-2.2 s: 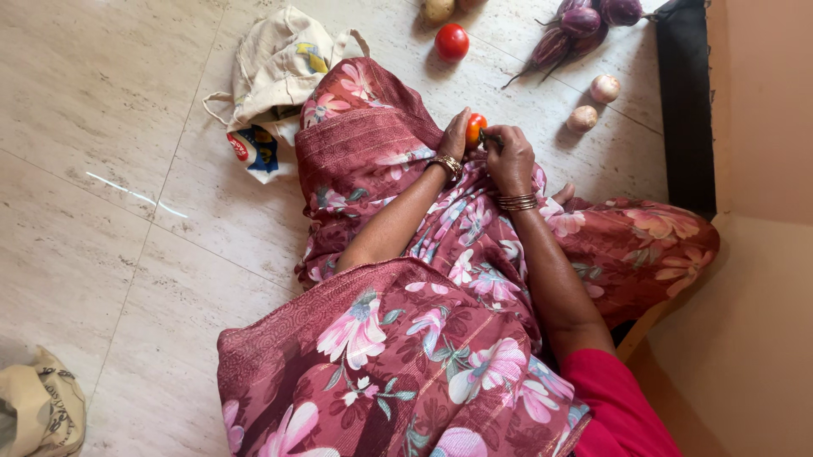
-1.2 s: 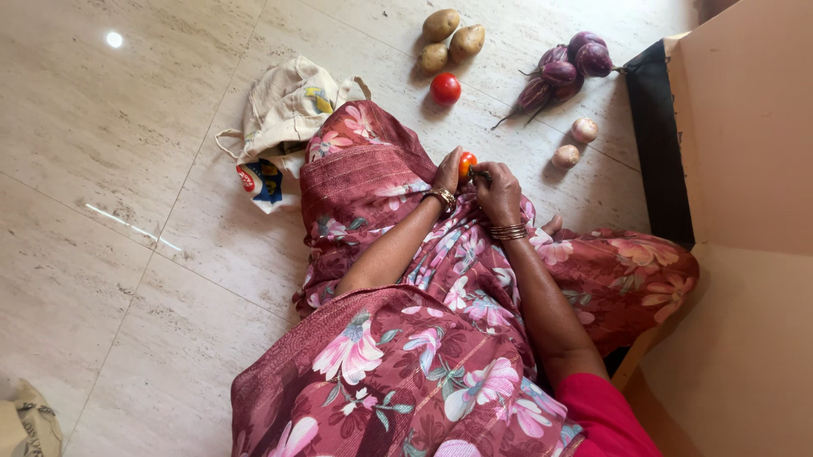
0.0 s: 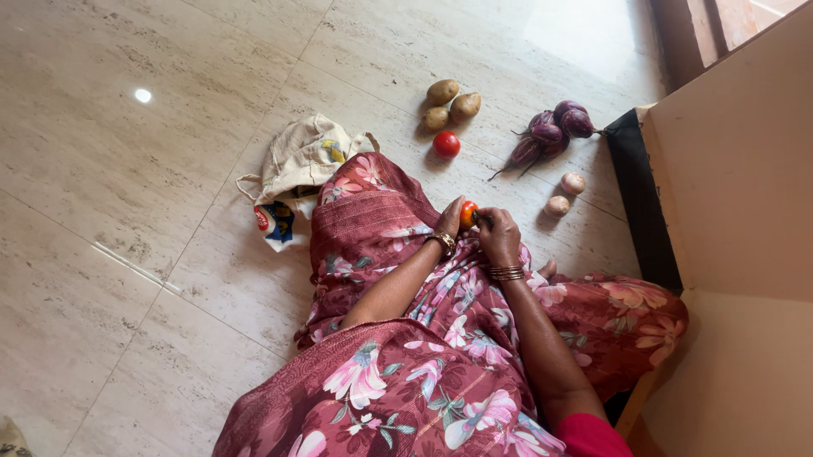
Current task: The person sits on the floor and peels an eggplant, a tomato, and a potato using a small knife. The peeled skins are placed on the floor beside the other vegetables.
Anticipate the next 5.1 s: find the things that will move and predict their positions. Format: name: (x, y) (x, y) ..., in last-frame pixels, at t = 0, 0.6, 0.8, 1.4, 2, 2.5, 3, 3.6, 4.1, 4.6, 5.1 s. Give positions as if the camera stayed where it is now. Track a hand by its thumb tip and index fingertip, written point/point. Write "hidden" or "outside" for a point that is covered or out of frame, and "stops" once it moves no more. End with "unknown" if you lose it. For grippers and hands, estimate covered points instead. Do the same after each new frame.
left hand: (460, 194)/(470, 202) (461, 194)/(473, 205) (461, 189)/(472, 198) (461, 193)/(472, 203) (463, 193)/(473, 205) (462, 191)/(472, 202) (470, 192)/(478, 208) (470, 192)/(480, 212) (472, 194)/(481, 217) stops

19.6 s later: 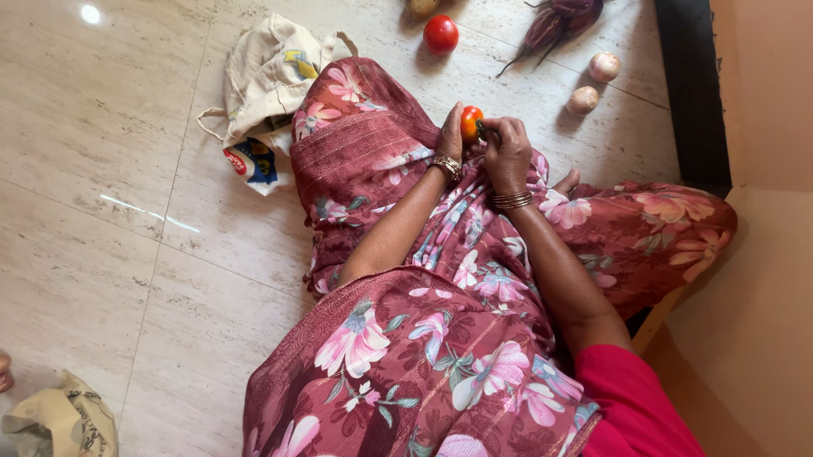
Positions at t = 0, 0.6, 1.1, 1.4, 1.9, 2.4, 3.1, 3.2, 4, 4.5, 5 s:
orange-red tomato: (471, 123) (474, 126) (475, 124) (441, 85) (418, 67) (409, 64) stops
small dark scraping tool: (483, 129) (482, 129) (484, 131) (484, 136) (479, 134) (477, 141) (466, 136) (469, 135) (480, 111) hidden hidden
cream printed cloth bag: (269, 85) (269, 85) (269, 85) (269, 85) (269, 85) (275, 96) (280, 88) (282, 96) (278, 86) stops
left hand: (458, 104)/(471, 118) (461, 104)/(473, 115) (462, 106)/(472, 115) (456, 87)/(429, 73) (427, 69)/(396, 50) (304, 103)/(292, 105) (327, 109)/(315, 110) (319, 114)/(306, 115) (469, 83)/(479, 87) (461, 97)/(473, 100) (451, 82)/(458, 78)
right hand: (489, 131)/(487, 124) (489, 131)/(486, 124) (490, 130)/(489, 122) (491, 135)/(488, 126) (485, 134)/(479, 125) (481, 141)/(476, 132) (475, 135)/(467, 125) (474, 135)/(467, 126) (481, 109)/(477, 95) (478, 115)/(469, 110) (465, 171)/(460, 157)

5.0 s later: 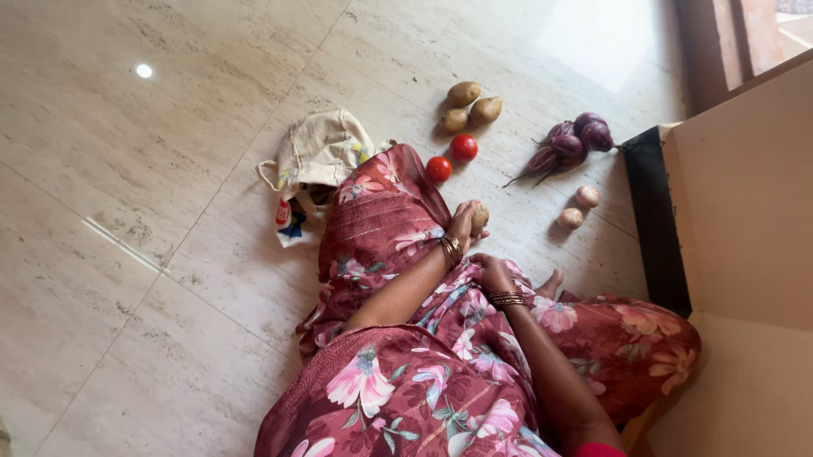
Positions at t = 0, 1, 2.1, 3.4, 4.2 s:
left hand: (474, 199)/(479, 198) (472, 199)/(492, 210) (474, 197)/(484, 204) (473, 194)/(476, 201) (474, 196)/(474, 202)
right hand: (471, 275)/(469, 262) (495, 228)/(492, 220) stops

